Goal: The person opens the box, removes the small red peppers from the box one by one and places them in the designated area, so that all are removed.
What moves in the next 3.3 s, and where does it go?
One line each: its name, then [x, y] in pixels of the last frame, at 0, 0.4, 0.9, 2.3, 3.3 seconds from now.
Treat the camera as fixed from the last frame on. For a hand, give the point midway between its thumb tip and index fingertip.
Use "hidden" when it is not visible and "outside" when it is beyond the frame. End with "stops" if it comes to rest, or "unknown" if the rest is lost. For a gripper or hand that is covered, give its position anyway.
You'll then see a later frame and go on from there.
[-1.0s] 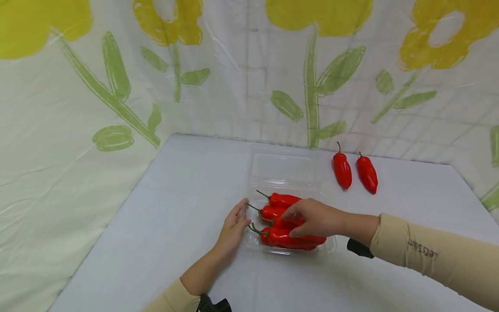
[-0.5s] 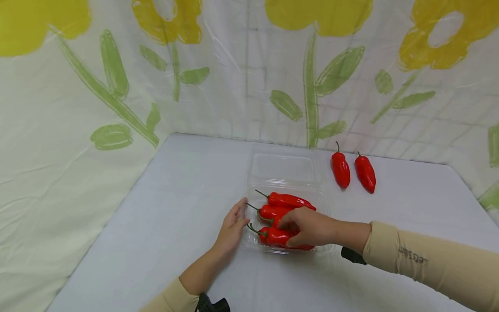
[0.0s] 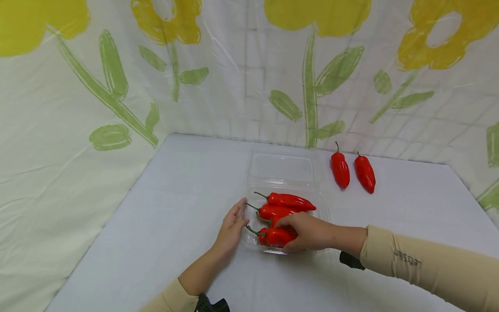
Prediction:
small red pepper: [285, 237] [283, 235] [288, 232] [304, 208] [341, 184]
right hand: [274, 243] [268, 240] [274, 232] [302, 206] [341, 180]

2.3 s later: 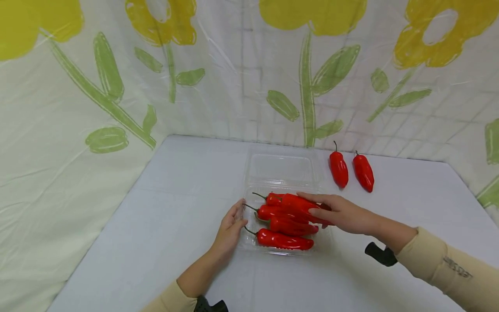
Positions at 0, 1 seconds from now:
small red pepper: [302, 208] [339, 183]
right hand: [300, 206] [339, 180]

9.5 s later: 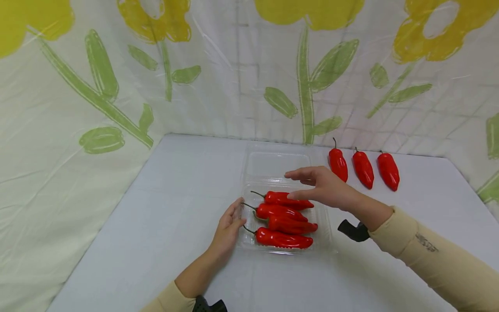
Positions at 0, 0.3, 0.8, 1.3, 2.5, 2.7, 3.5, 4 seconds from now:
small red pepper: [292, 225] [292, 225] [292, 225] [283, 223] [283, 223] [281, 222] [288, 217] [296, 215]
right hand: [285, 187] [275, 201] [269, 217] [273, 224] [273, 227] [270, 225] [275, 218] [287, 216]

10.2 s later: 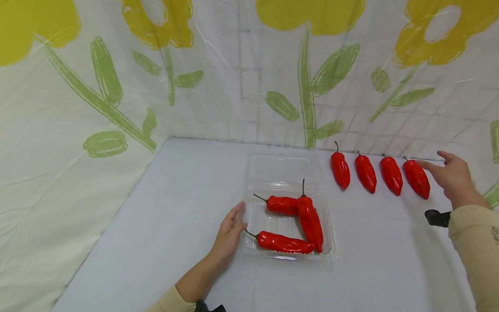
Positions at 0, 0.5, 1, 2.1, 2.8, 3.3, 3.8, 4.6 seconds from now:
long red pepper: [310, 223] [310, 223] [310, 223] [310, 223] [310, 223] [307, 224] [304, 224] [299, 218]
right hand: [431, 157] [395, 153] [357, 164] [316, 191] [305, 202] [300, 214] [295, 217] [286, 211]

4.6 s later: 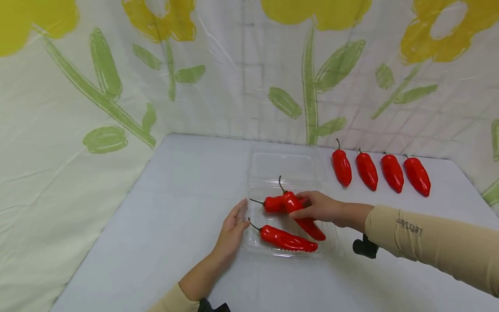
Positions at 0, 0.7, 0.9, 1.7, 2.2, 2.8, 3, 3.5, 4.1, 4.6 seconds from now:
long red pepper: [302, 216] [300, 209] [305, 206] [332, 196] [355, 195] [365, 201] [366, 203] [362, 217] [359, 222] [358, 224]
right hand: [289, 209] [287, 204] [292, 201] [323, 186] [350, 185] [361, 189] [361, 192] [359, 207] [357, 214] [358, 215]

